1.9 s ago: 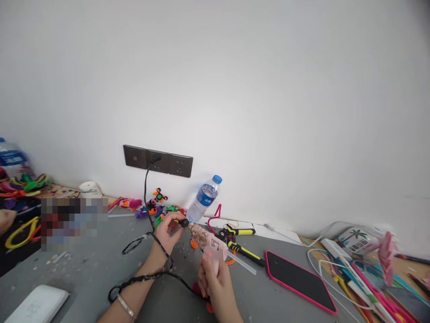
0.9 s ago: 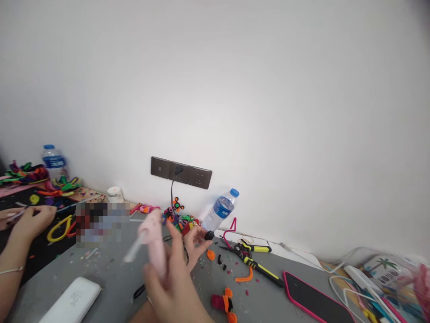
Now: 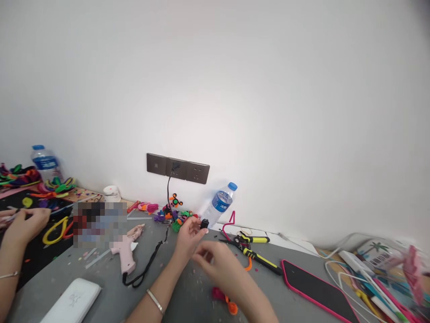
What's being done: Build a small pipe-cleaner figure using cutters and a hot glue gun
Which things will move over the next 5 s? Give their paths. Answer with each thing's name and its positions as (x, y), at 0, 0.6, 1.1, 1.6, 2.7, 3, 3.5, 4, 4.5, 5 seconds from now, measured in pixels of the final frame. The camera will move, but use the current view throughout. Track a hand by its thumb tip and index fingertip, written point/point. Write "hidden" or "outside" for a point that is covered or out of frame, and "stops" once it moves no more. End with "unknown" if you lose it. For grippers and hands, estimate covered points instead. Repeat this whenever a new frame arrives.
black pipe-cleaner coil: (204, 223) (202, 222) (204, 224) (212, 236) (210, 231) (209, 230) (211, 232) (206, 231) (203, 232) (203, 232)
orange pipe-cleaner spiral disc: (211, 248) (211, 248) (216, 243) (219, 232) (213, 230) (213, 228) (216, 230) (217, 229) (210, 231) (209, 232)
left hand: (206, 229)/(201, 225) (205, 226)/(199, 225) (206, 228)/(202, 223) (214, 240)/(215, 231) (212, 235)/(213, 227) (211, 234)/(211, 225) (213, 237)/(214, 230) (212, 236)/(207, 230) (209, 236)/(204, 230) (206, 235)/(205, 232)
right hand: (197, 257)/(193, 265) (216, 251)/(212, 249) (219, 243)/(215, 238) (219, 229)/(217, 228) (218, 233)/(216, 236) (221, 226)/(216, 226) (217, 228)/(217, 234) (222, 227)/(222, 237) (215, 228)/(215, 240) (213, 229)/(214, 241)

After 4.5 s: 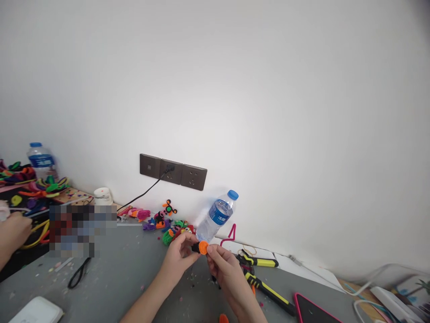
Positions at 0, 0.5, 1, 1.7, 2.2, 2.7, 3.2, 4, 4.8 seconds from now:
black pipe-cleaner coil: (196, 248) (194, 248) (197, 245) (199, 246) (199, 248) (202, 246) (202, 244) (199, 269) (199, 271)
orange pipe-cleaner spiral disc: (203, 248) (201, 248) (207, 245) (208, 247) (207, 249) (211, 246) (210, 247) (202, 275) (201, 277)
left hand: (201, 253)/(197, 245) (198, 252)/(197, 248) (199, 249)/(200, 242) (198, 249)/(199, 245) (198, 251)/(199, 250) (200, 251)/(203, 246) (198, 246)/(199, 240) (204, 267)/(210, 270) (201, 268)/(210, 274)
right hand: (209, 244)/(209, 259) (206, 245)/(207, 260) (210, 244)/(209, 240) (208, 251)/(207, 247) (206, 253)/(207, 250) (212, 247)/(209, 245) (212, 252)/(212, 247) (235, 235)/(230, 242) (233, 237)/(228, 240)

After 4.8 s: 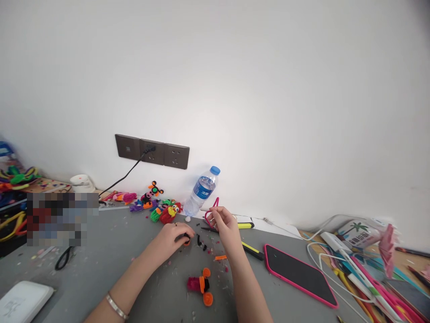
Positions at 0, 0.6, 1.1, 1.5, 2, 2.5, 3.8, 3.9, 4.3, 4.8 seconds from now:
black pipe-cleaner coil: (185, 240) (185, 239) (185, 225) (182, 218) (183, 221) (184, 222) (175, 211) (175, 210) (178, 212) (184, 218)
orange pipe-cleaner spiral disc: (187, 244) (188, 235) (190, 227) (187, 220) (188, 221) (189, 222) (181, 208) (180, 207) (183, 209) (189, 215)
left hand: (187, 237)/(195, 241) (186, 239)/(193, 244) (187, 220)/(187, 218) (182, 216)/(181, 215) (183, 218)/(183, 214) (184, 218)/(185, 219) (179, 214)/(168, 219) (179, 213)/(168, 218) (179, 215)/(171, 216) (182, 221)/(178, 222)
right hand: (213, 208)/(210, 211) (211, 208)/(209, 212) (215, 208)/(212, 212) (200, 215)/(199, 211) (191, 225)/(190, 218) (190, 225)/(191, 222) (212, 206)/(214, 219) (209, 208)/(212, 220) (206, 208)/(205, 214) (192, 218)/(192, 212)

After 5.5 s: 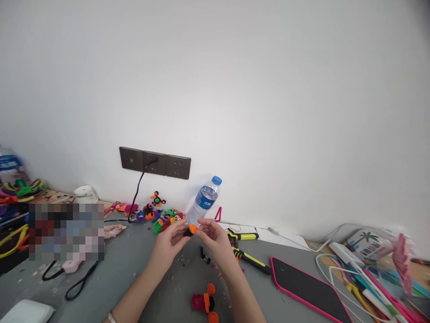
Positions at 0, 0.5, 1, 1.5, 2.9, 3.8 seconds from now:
left hand: (189, 237)/(189, 222) (190, 237)/(186, 225) (190, 236)/(189, 230) (190, 235)/(189, 230) (191, 235)/(186, 220) (191, 236)/(190, 228)

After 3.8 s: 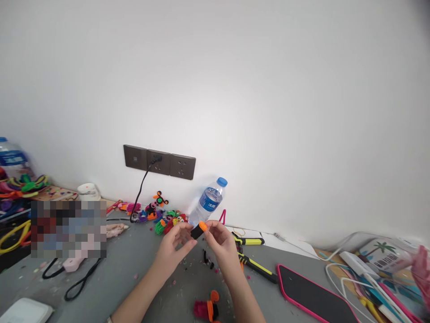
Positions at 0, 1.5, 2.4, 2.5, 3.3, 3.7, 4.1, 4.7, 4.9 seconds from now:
right hand: (205, 229)/(205, 228) (201, 232)/(200, 230) (200, 231)/(199, 230) (200, 231)/(199, 230) (200, 233)/(200, 228) (199, 234)/(200, 232) (199, 232)/(199, 231) (197, 236)/(198, 227) (198, 236)/(199, 231)

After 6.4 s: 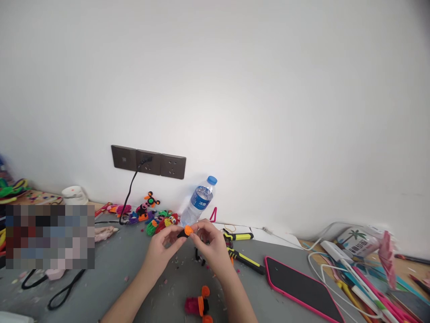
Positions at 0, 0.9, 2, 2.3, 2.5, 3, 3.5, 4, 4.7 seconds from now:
black pipe-cleaner coil: (182, 233) (183, 233) (176, 226) (180, 228) (181, 229) (182, 230) stops
orange pipe-cleaner spiral disc: (189, 231) (189, 231) (179, 218) (183, 222) (184, 224) (186, 224) (186, 224) (188, 229) (189, 231)
left hand: (184, 236)/(185, 232) (183, 237)/(185, 232) (176, 225)/(177, 225) (180, 228)/(179, 225) (181, 231)/(180, 226) (181, 231)/(182, 227) (181, 231)/(181, 228) (184, 235)/(183, 229) (183, 236)/(183, 230)
right hand: (191, 232)/(190, 232) (192, 235)/(193, 232) (214, 217)/(210, 225) (209, 219)/(206, 225) (206, 220)/(204, 226) (199, 224)/(200, 230) (206, 219)/(206, 239) (191, 231)/(190, 218) (190, 233)/(191, 231)

